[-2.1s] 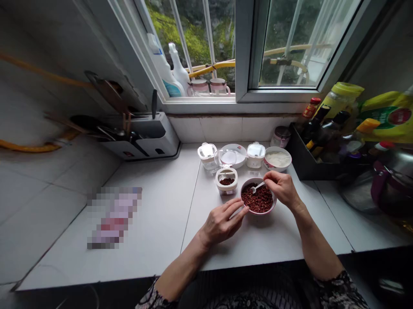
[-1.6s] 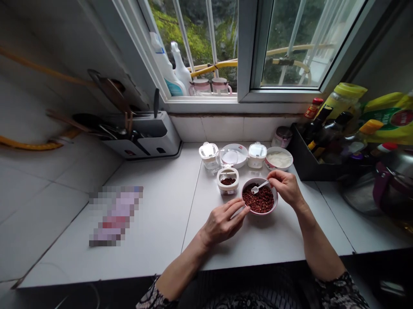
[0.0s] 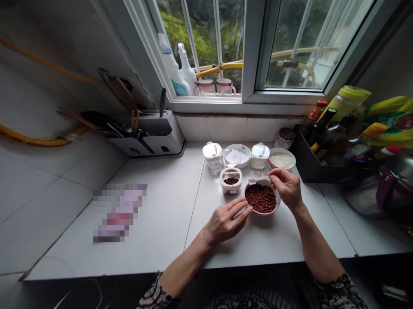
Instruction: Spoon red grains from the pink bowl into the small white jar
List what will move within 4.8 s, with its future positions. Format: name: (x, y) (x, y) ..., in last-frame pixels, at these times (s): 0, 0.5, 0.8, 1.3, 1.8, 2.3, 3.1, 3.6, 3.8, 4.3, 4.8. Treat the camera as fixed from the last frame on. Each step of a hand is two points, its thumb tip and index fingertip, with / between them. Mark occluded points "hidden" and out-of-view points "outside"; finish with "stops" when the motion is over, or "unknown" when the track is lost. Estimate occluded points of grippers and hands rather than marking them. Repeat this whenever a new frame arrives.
small white plastic spoon: (259, 179) (257, 187) (258, 189) (255, 190) (258, 188) (259, 185) (242, 176) (263, 190) stops
right hand: (270, 175)/(267, 177) (267, 181)/(264, 184) (267, 182)/(265, 185) (266, 183)/(264, 185) (269, 182)/(267, 184) (271, 179)/(270, 179) (259, 178)/(253, 178) (271, 182)/(269, 185) (269, 183)/(267, 186) (271, 181)/(269, 183) (271, 181)/(270, 183)

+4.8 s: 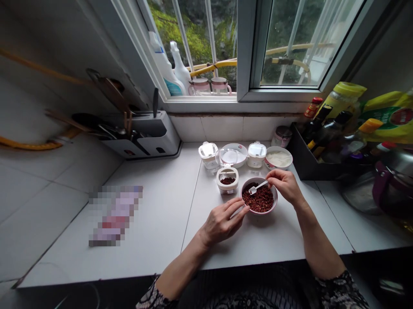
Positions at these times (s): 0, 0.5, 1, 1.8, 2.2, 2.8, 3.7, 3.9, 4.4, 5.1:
small white plastic spoon: (258, 187) (257, 184) (235, 177) (254, 192) (255, 189) (251, 175) (263, 186) (256, 192) (256, 193) (258, 188)
right hand: (268, 179)/(267, 182) (268, 177)/(267, 177) (247, 178)/(242, 179) (264, 183)/(262, 186) (266, 180)/(265, 184) (262, 171)/(261, 171) (273, 179)/(270, 181) (265, 184)/(263, 188) (265, 184)/(264, 187) (268, 179)/(267, 181)

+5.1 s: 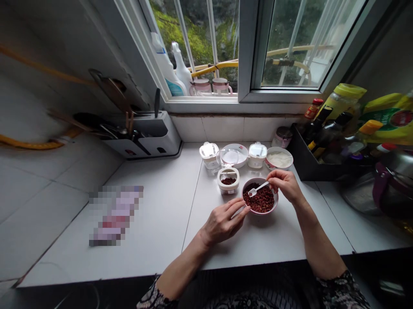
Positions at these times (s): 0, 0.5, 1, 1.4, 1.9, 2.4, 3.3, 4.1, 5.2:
small white plastic spoon: (258, 188) (243, 173) (257, 179) (253, 191) (255, 188) (255, 179) (259, 186) (255, 190) (253, 175)
right hand: (268, 180)/(267, 181) (256, 173)/(254, 173) (268, 176)/(265, 178) (262, 183)/(260, 186) (266, 180)/(265, 183) (266, 173)/(265, 175) (270, 179)/(267, 182) (265, 184)/(262, 187) (264, 172)/(263, 172)

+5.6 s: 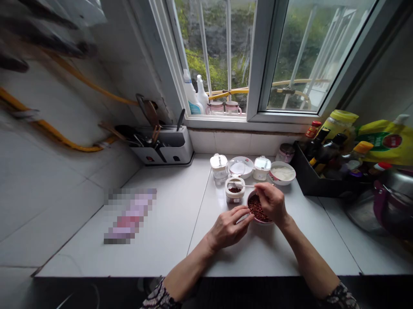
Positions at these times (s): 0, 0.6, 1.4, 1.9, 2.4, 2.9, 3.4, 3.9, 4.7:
small white plastic spoon: (245, 186) (261, 200) (261, 199) (262, 199) (261, 200) (260, 199) (258, 191) (246, 186) (258, 202)
right hand: (258, 189)/(253, 190) (269, 193)/(266, 197) (271, 192)/(269, 195) (271, 192)/(269, 195) (271, 193)/(268, 195) (271, 192)/(269, 194) (269, 186)/(268, 186) (260, 189)/(255, 189) (268, 195)/(266, 197)

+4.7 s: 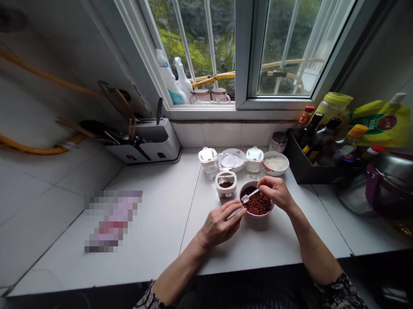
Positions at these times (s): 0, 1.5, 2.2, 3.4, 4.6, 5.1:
small white plastic spoon: (250, 195) (235, 181) (252, 190) (244, 178) (251, 192) (253, 191)
right hand: (261, 187)/(258, 189) (247, 184)/(242, 185) (262, 183)/(258, 185) (254, 175)/(254, 175) (260, 184)/(258, 187) (262, 183)/(259, 186)

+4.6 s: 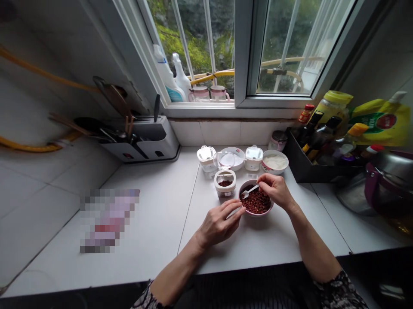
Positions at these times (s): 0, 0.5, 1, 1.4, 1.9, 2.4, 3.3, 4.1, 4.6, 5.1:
small white plastic spoon: (250, 191) (252, 190) (252, 190) (252, 185) (234, 176) (253, 188) (250, 191) (247, 178) (243, 175) (250, 193)
right hand: (260, 183)/(257, 186) (261, 182)/(258, 185) (262, 182)/(260, 183) (263, 178)/(262, 179) (246, 177)/(241, 177) (263, 179)/(260, 182) (260, 182)/(257, 184) (257, 172)/(256, 174) (257, 177)/(251, 177) (259, 184)/(256, 187)

